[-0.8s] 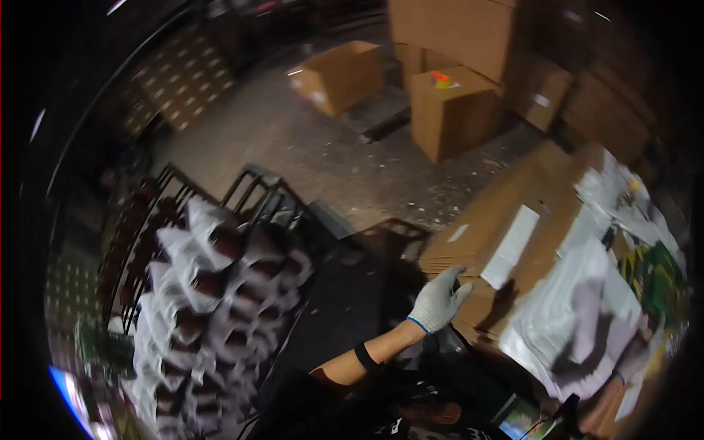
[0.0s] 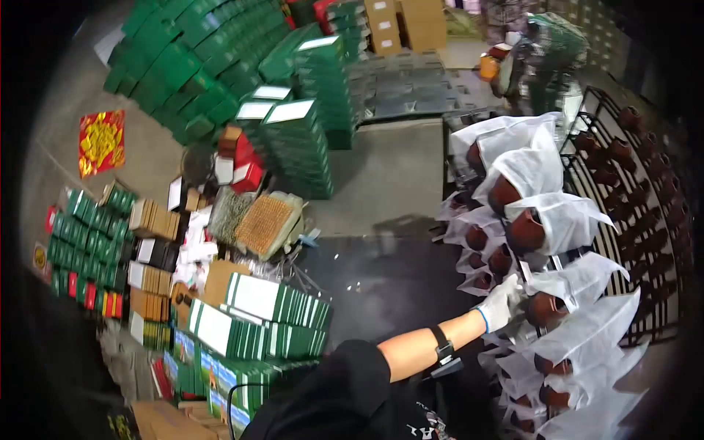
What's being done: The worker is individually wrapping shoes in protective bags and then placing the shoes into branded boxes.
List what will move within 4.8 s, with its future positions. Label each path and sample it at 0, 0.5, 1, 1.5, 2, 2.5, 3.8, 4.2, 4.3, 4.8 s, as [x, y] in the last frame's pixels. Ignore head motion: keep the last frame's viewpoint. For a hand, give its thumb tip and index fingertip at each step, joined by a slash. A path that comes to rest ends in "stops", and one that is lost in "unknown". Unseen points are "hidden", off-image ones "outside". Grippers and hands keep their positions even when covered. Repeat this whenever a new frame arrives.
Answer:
black metal shoe rack: [528, 286] [492, 210] [450, 218] [407, 258] [421, 250] [388, 229] stops
brown shoe in white bag: hidden hidden hidden [399, 315] [399, 315] [399, 315] [325, 251] [309, 254] [309, 249] hidden
brown shoe in white bag: hidden hidden hidden [362, 360] [362, 360] [364, 329] [305, 245] [306, 252] stops
printed shoe box lid: hidden hidden hidden hidden hidden [297, 317] [297, 317] [297, 317] [297, 317] [296, 340]
left hand: [517, 296]/[527, 286] [480, 223]/[485, 224] [418, 177]/[423, 177] [396, 146]/[405, 150] [399, 125]/[407, 126] [359, 117]/[363, 100] [342, 243]/[351, 242] [349, 250]/[352, 254] [345, 247]/[353, 249] [317, 265]/[328, 267]
right hand: [623, 390]/[620, 393] [607, 343]/[603, 347] [540, 325]/[537, 328] outside outside [340, 311]/[323, 320] [288, 242]/[288, 245] [314, 236]/[322, 239] [320, 239]/[328, 242] [313, 338]/[310, 349]

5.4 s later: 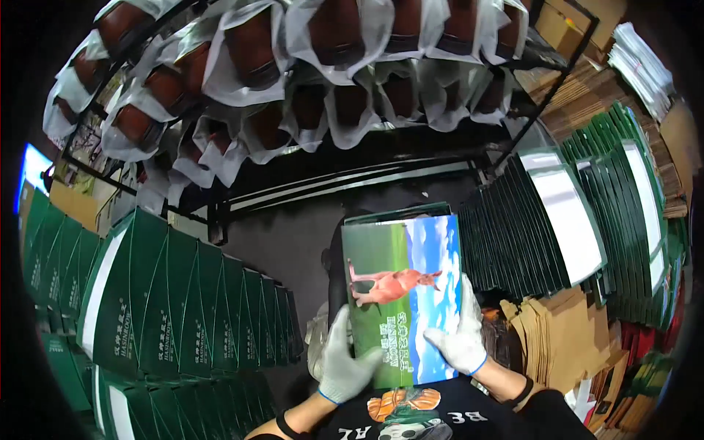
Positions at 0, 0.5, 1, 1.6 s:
green shoe box base: [396, 288] [406, 286] [419, 263] outside
printed shoe box lid: [404, 299] [414, 298] [442, 254] outside
left hand: [383, 345]/[349, 301] [362, 259]/[358, 228] [380, 182]/[373, 162] outside
right hand: [435, 326]/[468, 275] [441, 242]/[446, 211] [474, 302]/[473, 242] unknown

